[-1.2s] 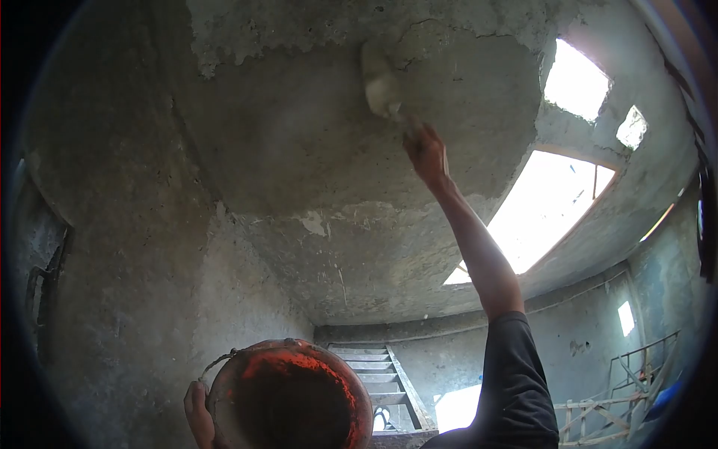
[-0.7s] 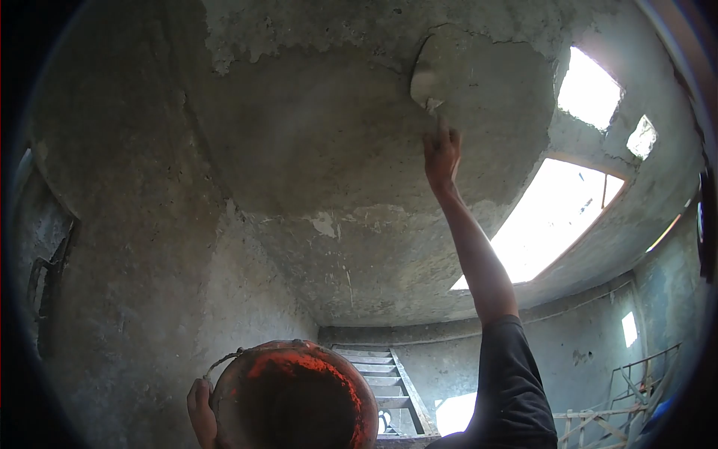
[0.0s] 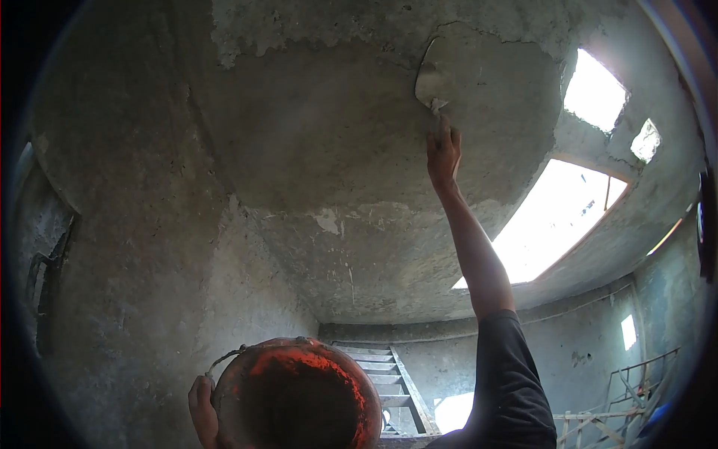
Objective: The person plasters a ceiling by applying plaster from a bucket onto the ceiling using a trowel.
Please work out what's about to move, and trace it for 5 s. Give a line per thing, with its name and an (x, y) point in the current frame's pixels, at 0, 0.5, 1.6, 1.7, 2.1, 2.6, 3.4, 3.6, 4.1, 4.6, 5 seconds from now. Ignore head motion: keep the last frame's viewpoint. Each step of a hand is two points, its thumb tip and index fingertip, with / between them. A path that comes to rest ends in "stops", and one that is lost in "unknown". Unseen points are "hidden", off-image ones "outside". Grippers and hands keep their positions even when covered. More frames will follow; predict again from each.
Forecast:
orange plaster bucket: (298, 403) (299, 402) (298, 402) (299, 402) (299, 410) (315, 433) (321, 441) (322, 437) (300, 411) (299, 407) (300, 403)
pointed metal trowel: (434, 88) (423, 121) (384, 134) (358, 156) (357, 270) (380, 406) (381, 403) (394, 398) (426, 158) (420, 92) (399, 136)
left hand: (201, 381)/(208, 393) (204, 379)/(211, 390) (202, 378)/(210, 392) (202, 378)/(209, 391) (202, 380)/(212, 391) (229, 380)/(238, 382) (253, 388)/(257, 394) (240, 385)/(247, 387) (202, 377)/(210, 392) (203, 378)/(211, 391) (204, 376)/(212, 385)
right hand: (432, 135)/(444, 116) (427, 170)/(436, 151) (392, 181)/(400, 162) (378, 197)/(383, 177) (405, 289)/(403, 258) (437, 414)/(429, 391) (440, 415)/(435, 403) (450, 413)/(446, 391) (423, 219)/(431, 203) (409, 142)/(429, 125) (399, 188)/(414, 170)

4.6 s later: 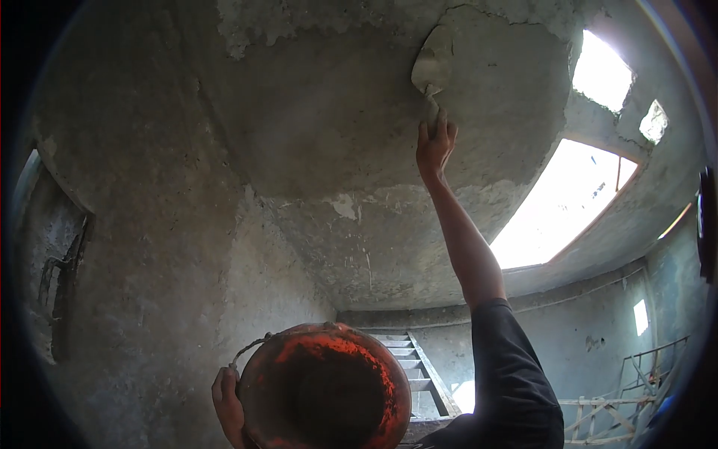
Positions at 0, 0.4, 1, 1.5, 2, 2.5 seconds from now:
pointed metal trowel: (433, 74) (414, 118) (373, 77) (431, 68) (426, 64) (360, 72)
right hand: (424, 124)/(443, 107) (417, 169)/(431, 151) (386, 128)/(399, 105) (422, 117)/(443, 103) (413, 117)/(432, 98) (374, 126)/(387, 100)

